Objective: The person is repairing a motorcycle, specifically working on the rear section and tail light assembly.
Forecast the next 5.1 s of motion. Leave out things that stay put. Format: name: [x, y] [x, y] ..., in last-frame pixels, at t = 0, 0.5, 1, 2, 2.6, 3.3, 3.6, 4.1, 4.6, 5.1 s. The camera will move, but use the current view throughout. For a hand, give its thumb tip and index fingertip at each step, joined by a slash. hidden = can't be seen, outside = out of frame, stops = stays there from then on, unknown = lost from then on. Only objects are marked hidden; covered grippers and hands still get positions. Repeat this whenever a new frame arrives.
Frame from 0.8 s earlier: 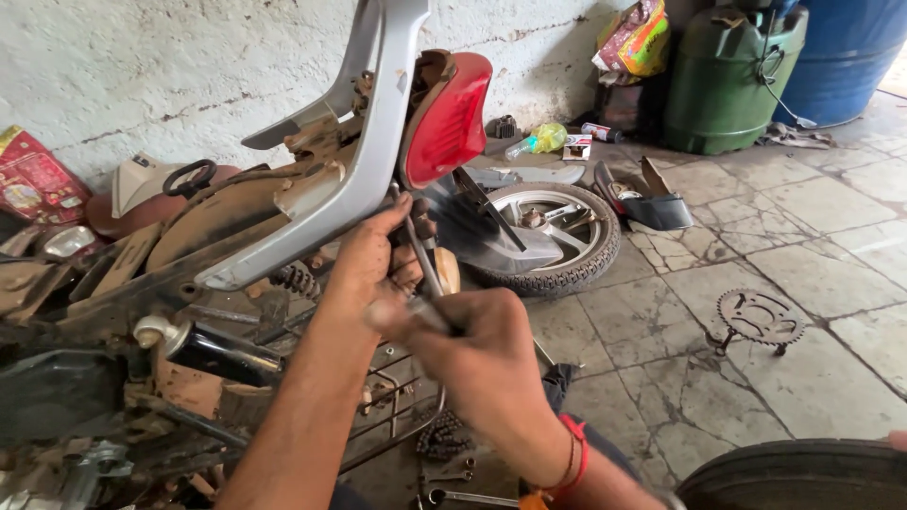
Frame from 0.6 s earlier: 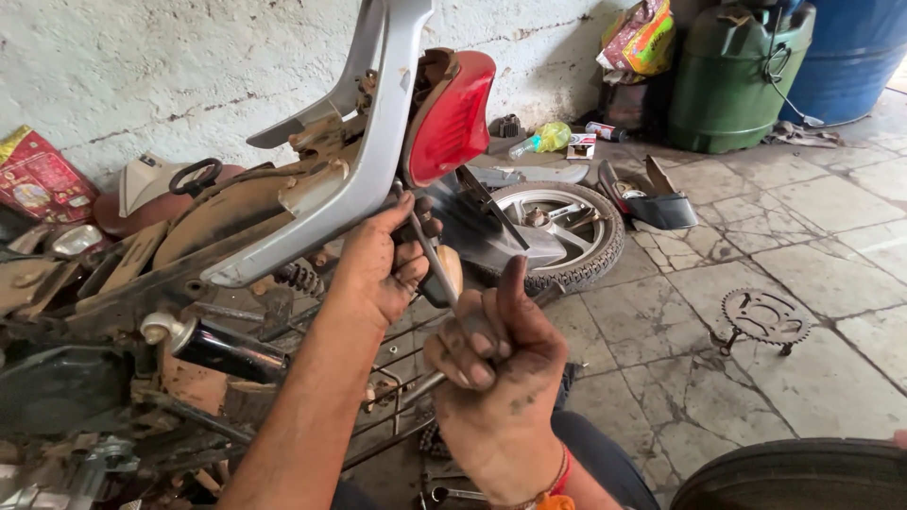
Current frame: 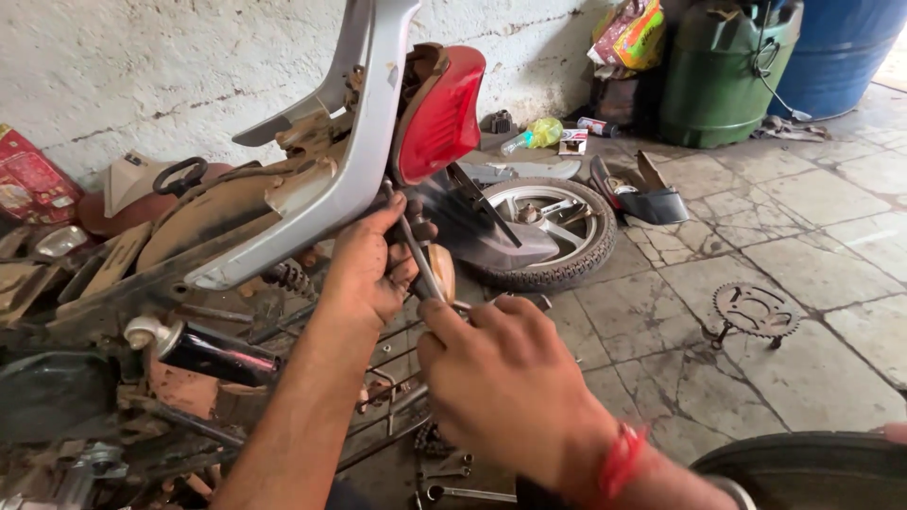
metal T-handle socket wrench: [428, 278] [422, 284] [420, 262] [437, 266] [435, 261] [445, 288] [445, 280] [422, 251] [438, 278] [435, 268]
left hand: [397, 195]/[411, 211] [394, 199]/[417, 212] [402, 201]/[418, 218] [390, 232]/[322, 183] [406, 236]/[340, 180] [440, 241]/[359, 193] [440, 235]/[363, 199] [441, 227]/[364, 196] [429, 229]/[366, 198] [416, 234]/[364, 204]
right hand: [446, 397]/[441, 360] [419, 320]/[427, 351] [451, 397]/[418, 358] [382, 319]/[430, 361] [433, 308]/[447, 344] [463, 409]/[484, 391] [464, 386]/[484, 369] [434, 382]/[446, 371] [424, 392]/[460, 383] [399, 344]/[454, 383]

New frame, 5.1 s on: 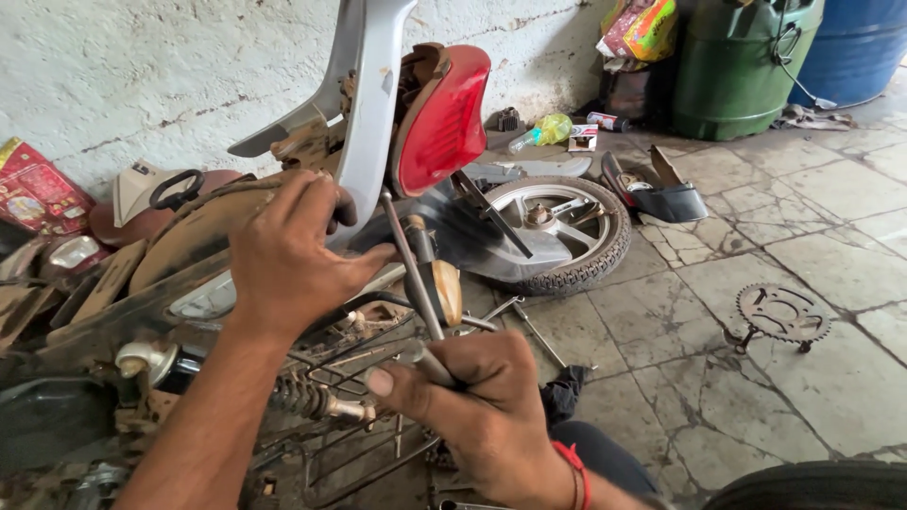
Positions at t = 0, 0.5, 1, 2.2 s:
metal T-handle socket wrench: [421, 295] [417, 297] [427, 306] [402, 283]
left hand: [405, 251]/[344, 220] [405, 253]/[354, 235] [412, 256]/[351, 239] [377, 241]/[348, 235]
right hand: [379, 385]/[443, 429] [387, 369]/[424, 400] [435, 463]/[473, 442] [419, 454]/[435, 425]

